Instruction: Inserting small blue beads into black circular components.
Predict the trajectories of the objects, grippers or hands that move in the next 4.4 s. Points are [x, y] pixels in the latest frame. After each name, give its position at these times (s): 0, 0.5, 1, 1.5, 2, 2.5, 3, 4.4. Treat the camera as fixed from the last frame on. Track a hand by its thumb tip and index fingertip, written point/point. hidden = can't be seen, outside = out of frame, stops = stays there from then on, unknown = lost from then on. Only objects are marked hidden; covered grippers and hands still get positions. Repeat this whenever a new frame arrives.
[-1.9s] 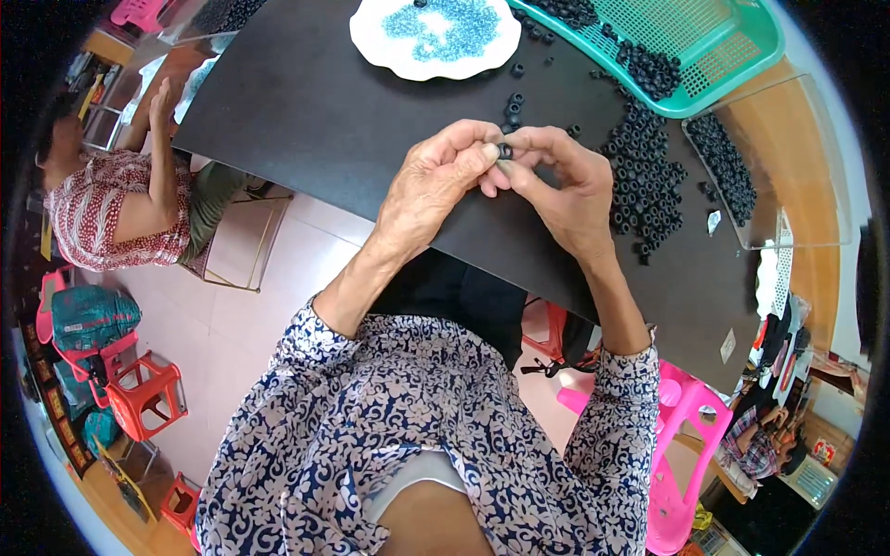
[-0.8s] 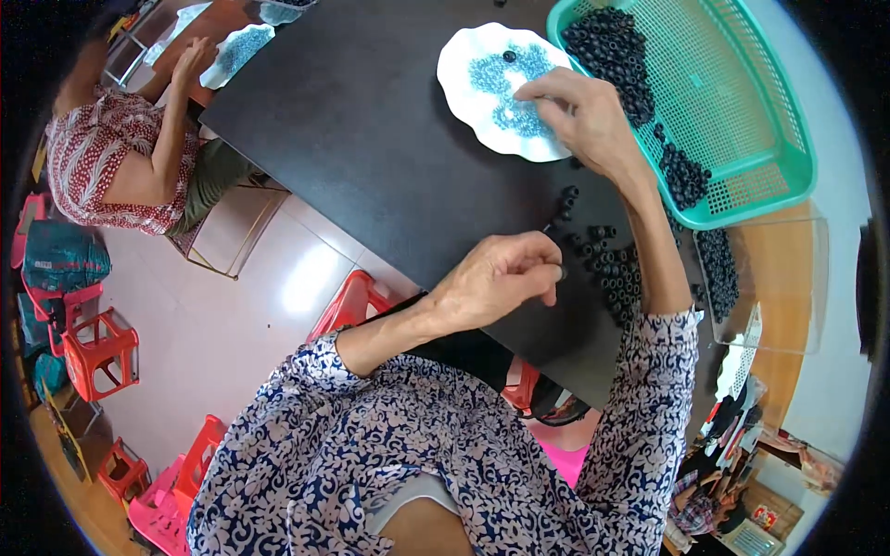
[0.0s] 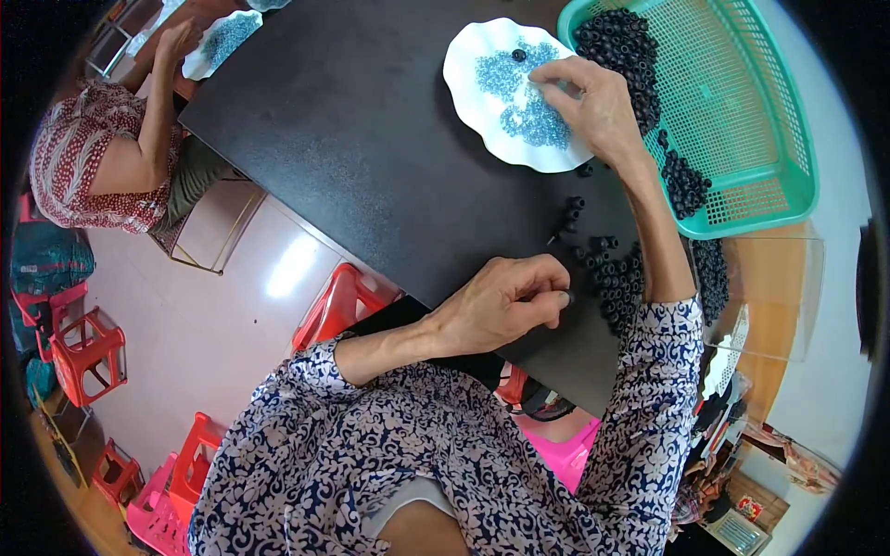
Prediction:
black round bead shell: [569, 297] [564, 291] [547, 256] [537, 269] [545, 277] [545, 272] [552, 271] [555, 266]
small blue bead: hidden [527, 80] [560, 255] [543, 276] hidden hidden hidden hidden
black ring insert: hidden hidden hidden hidden hidden hidden [604, 160] [564, 273]
left hand: [559, 299]/[556, 295] [554, 295]/[557, 290] [543, 254]/[546, 258] [532, 267]/[537, 272] [543, 279]/[545, 279] [542, 269]/[544, 274] [551, 268]/[552, 273] [554, 268]/[554, 264]
right hand: [547, 84]/[542, 71] [539, 93]/[535, 78] [569, 268]/[569, 247] [551, 288]/[550, 269] [559, 281]/[556, 264] [614, 224]/[611, 211] [614, 168]/[613, 152] [565, 284]/[569, 266]

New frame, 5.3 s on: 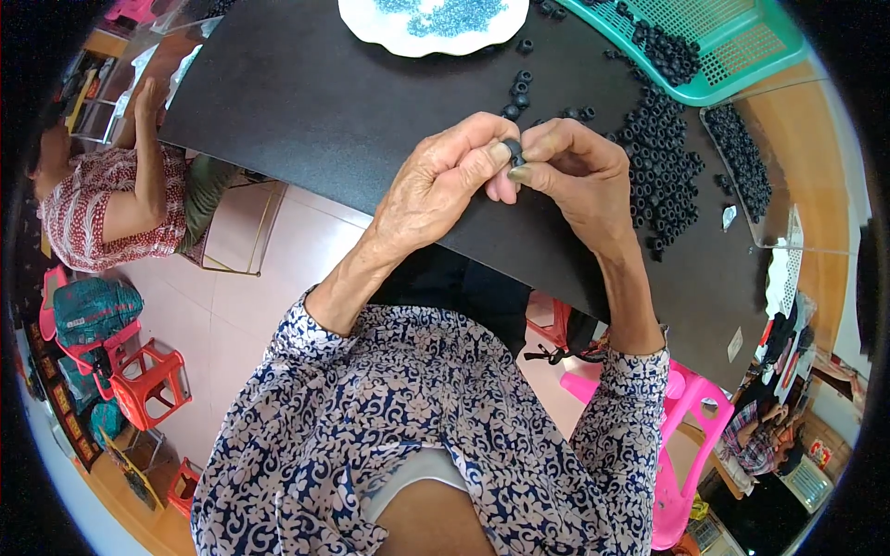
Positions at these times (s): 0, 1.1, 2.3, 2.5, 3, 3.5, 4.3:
black round bead shell: [512, 149] [511, 145] [512, 149] [541, 139] hidden hidden hidden
black ring insert: [519, 160] [517, 151] [513, 149] [541, 139] hidden hidden hidden
black round bead shell: [526, 44] [526, 44] [526, 44] [526, 44] [526, 44] [526, 44] [506, 124]
left hand: [505, 143]/[521, 154] [500, 138]/[522, 152] [487, 128]/[510, 163] [473, 126]/[501, 148] [484, 132]/[506, 146] [489, 143]/[510, 156] [495, 125]/[503, 120]
right hand: [518, 177]/[530, 162] [522, 166]/[519, 132] [516, 167]/[512, 134] [548, 158]/[548, 129] [676, 100]/[672, 95] [559, 24]/[556, 11] [521, 140]/[516, 106]

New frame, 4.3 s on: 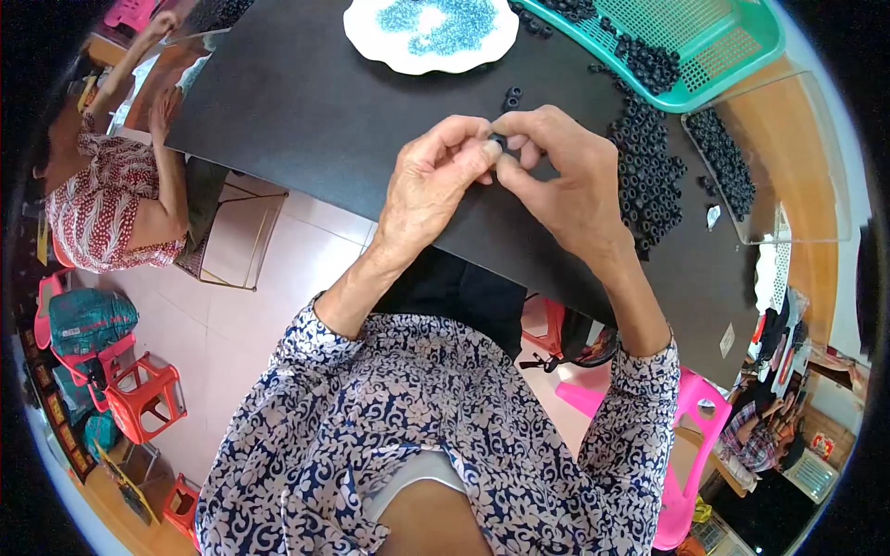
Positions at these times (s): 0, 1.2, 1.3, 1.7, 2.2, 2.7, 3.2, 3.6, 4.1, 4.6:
black round bead shell: [498, 142] [504, 145] [505, 146] [503, 149] [501, 153] [479, 144] [480, 165] [473, 166] [471, 167] [484, 158]
small blue bead: hidden hidden hidden hidden [442, 22] [479, 49] [491, 166] hidden hidden hidden
left hand: [489, 143]/[495, 138] [502, 153]/[515, 153] [503, 157]/[514, 154] unknown
right hand: [512, 156]/[507, 125] [458, 19]/[454, 10] [446, 22]/[445, 15] [455, 9]/[454, 3] [457, 18]/[447, 10] [487, 57]/[488, 45] [496, 179]/[501, 164] [483, 183]/[485, 167] [488, 177]/[485, 164] [595, 64]/[594, 53]

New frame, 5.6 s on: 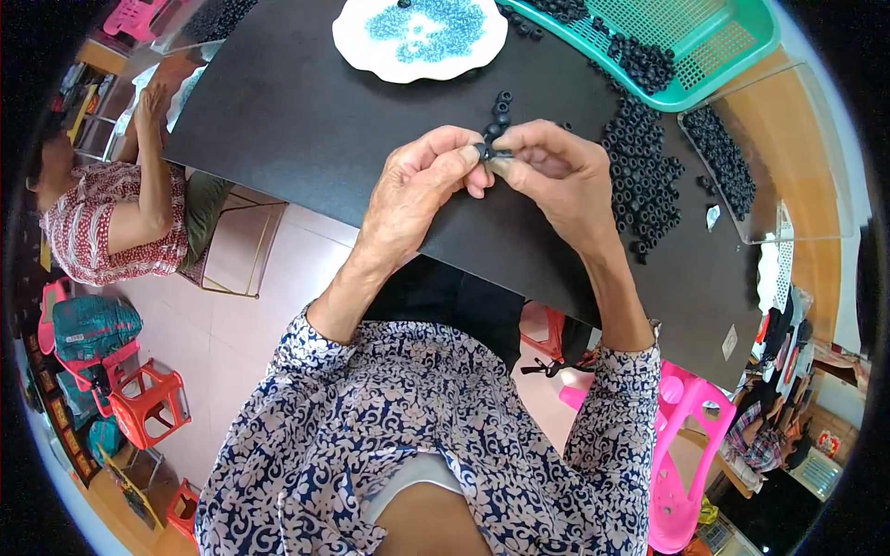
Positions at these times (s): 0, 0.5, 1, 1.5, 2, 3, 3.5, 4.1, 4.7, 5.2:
black round bead shell: [481, 152] [471, 150] [476, 147] [476, 145] [472, 165] [476, 176] [478, 176] [488, 162] [495, 158] [499, 166]
black ring insert: [502, 153] [562, 288] hidden hidden hidden hidden hidden hidden hidden hidden
black ring insert: hidden hidden hidden hidden hidden hidden [586, 127] [519, 157] [508, 165] [510, 176]
left hand: [468, 150]/[488, 152] [462, 148]/[481, 147] [462, 145]/[484, 143] [461, 145]/[484, 145] [464, 164]/[481, 160] [466, 176]/[482, 178] [470, 173]/[485, 177] [480, 161]/[495, 165] [488, 159]/[500, 154] [495, 164]/[506, 166]
right hand: [503, 165]/[497, 150] [560, 110]/[541, 107] [624, 322]/[636, 310] [644, 263]/[625, 258] [661, 144]/[658, 129] [601, 131]/[597, 116] [596, 134]/[594, 120] [521, 171]/[526, 152] [510, 174]/[512, 159] [510, 188]/[514, 173]

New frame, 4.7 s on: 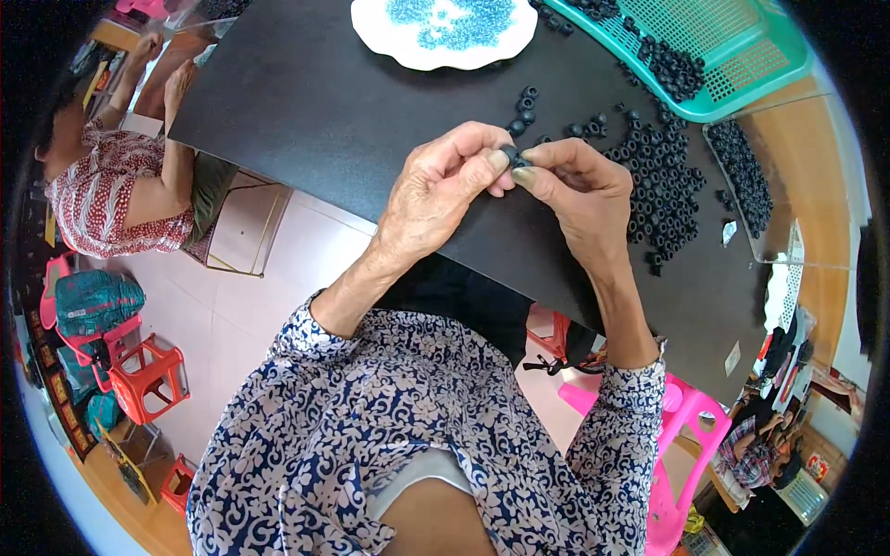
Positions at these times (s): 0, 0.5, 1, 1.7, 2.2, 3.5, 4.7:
black round bead shell: [508, 154] [511, 163] [510, 169] [508, 165] [508, 169] [517, 186] hidden
left hand: [501, 155]/[513, 150] [507, 162]/[519, 164] [506, 167]/[519, 164] [496, 161]/[512, 168] [500, 169]/[510, 165] [511, 186]/[523, 192] [494, 161]/[509, 167]
right hand: [523, 173]/[526, 157] [521, 188]/[527, 171] [513, 189]/[526, 165] [510, 192]/[524, 172] [513, 193]/[529, 181] [515, 197]/[532, 185] [726, 144]/[723, 139]

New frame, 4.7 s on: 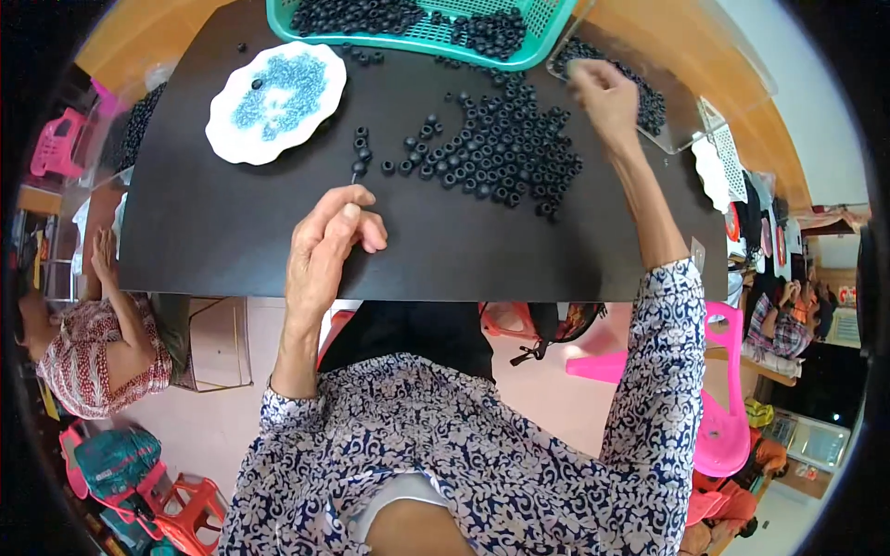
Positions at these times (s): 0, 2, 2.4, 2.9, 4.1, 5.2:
bunch of black round beads: [363, 56] [362, 56] [409, 92] [421, 100] [402, 107] hidden
black round bead shell: hidden hidden hidden [419, 103] [350, 196] [362, 203]
left hand: [353, 204]/[373, 202] [370, 214]/[386, 213] [370, 215]/[388, 214] [369, 213]/[386, 213] [339, 197]/[362, 187] [355, 211]/[366, 207]
right hand: [574, 71]/[572, 68] [382, 55]/[371, 45] [404, 70]/[411, 65] [428, 104]/[417, 88] [358, 204]/[334, 184] [321, 74]/[310, 72]

